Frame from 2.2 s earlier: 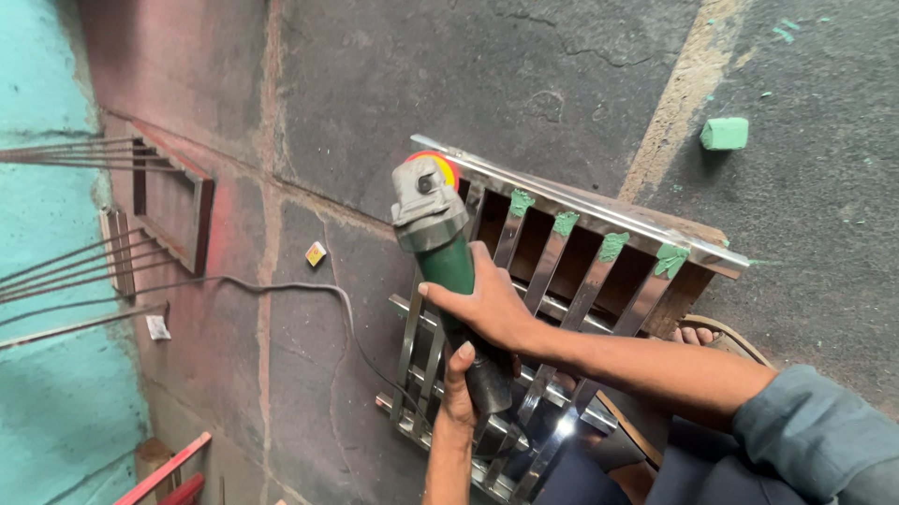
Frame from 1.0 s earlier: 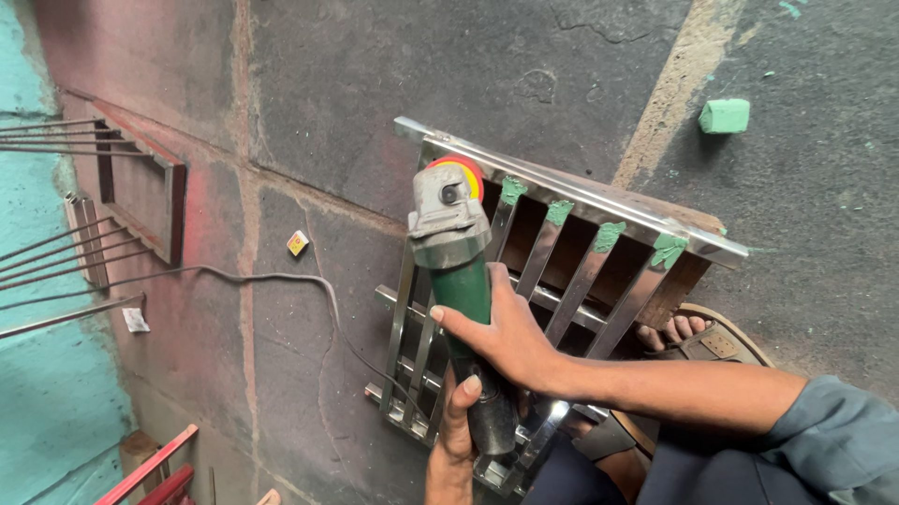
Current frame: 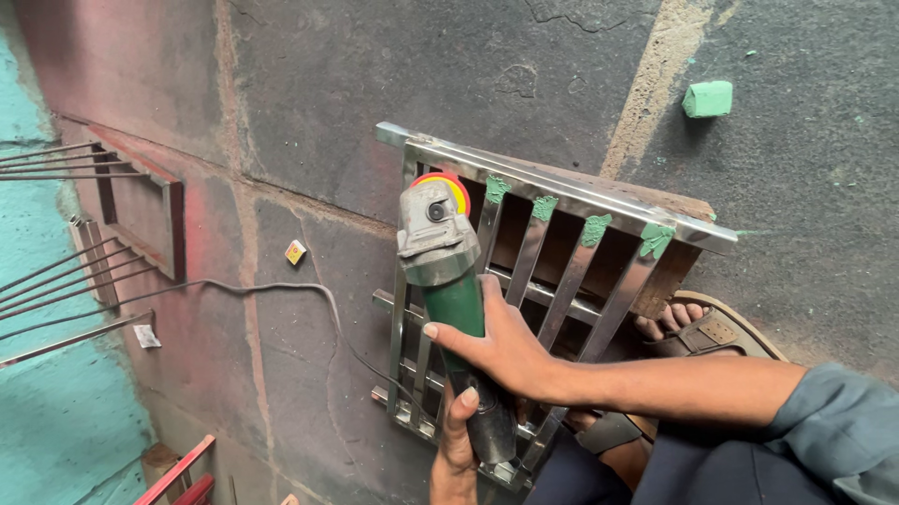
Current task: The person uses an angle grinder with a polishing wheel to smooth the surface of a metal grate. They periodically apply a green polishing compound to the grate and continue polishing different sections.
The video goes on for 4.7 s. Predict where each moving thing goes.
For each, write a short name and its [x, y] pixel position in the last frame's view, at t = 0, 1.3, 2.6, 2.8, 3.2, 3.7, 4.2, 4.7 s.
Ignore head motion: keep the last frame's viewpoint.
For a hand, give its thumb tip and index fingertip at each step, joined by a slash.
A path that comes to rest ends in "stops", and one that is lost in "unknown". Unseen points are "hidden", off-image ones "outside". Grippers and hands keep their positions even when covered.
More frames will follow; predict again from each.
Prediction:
green angle grinder with polishing wheel: [452, 300] [455, 294] [409, 268] [410, 262] [409, 263] [407, 261] [407, 251] [453, 285]
left hand: [469, 392]/[490, 341] [469, 385]/[495, 346] [437, 349]/[473, 319] [437, 346]/[472, 317] [436, 347]/[473, 320] [434, 346]/[470, 316] [434, 340]/[471, 309] [472, 375]/[499, 330]
right hand: [431, 329]/[464, 291] [434, 322]/[459, 285] [391, 295]/[426, 260] [392, 290]/[428, 257] [389, 292]/[426, 256] [388, 291]/[424, 256] [386, 283]/[424, 249] [433, 314]/[462, 275]

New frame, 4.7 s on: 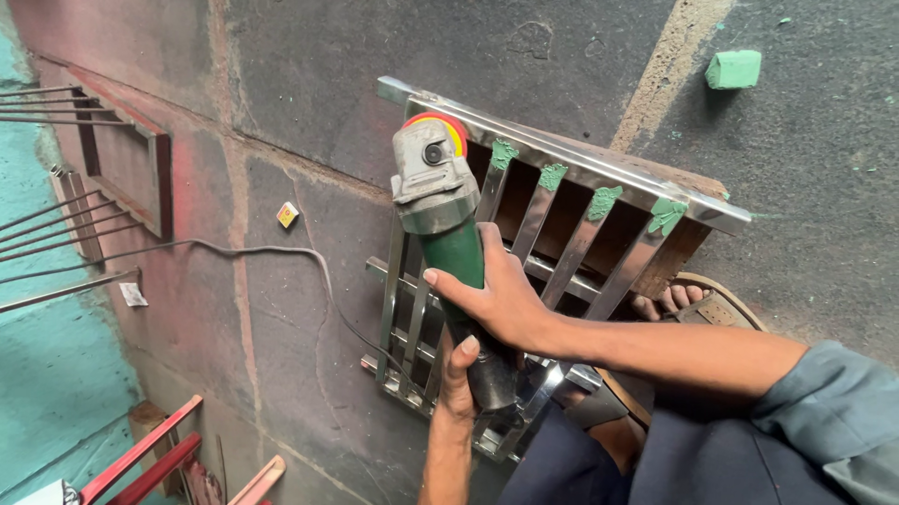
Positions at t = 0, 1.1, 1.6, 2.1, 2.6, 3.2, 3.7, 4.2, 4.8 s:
green angle grinder with polishing wheel: [452, 252] [460, 255] [463, 262] [458, 243] [428, 257] [434, 224] [429, 230] [419, 323] [352, 284]
left hand: [466, 342]/[495, 303] [471, 367]/[537, 375] [473, 370]/[536, 369] [461, 349]/[522, 353] [448, 346]/[496, 306] [466, 312]/[482, 265] [456, 311]/[499, 282] [434, 370]/[465, 322] [432, 277]/[404, 273]
right hand: [430, 278]/[461, 243] [446, 284]/[477, 249] [446, 286]/[476, 252] [437, 270]/[471, 232] [413, 286]/[448, 249] [419, 246]/[443, 220] [413, 256]/[443, 223] [448, 345]/[442, 283] [677, 148]/[675, 60]

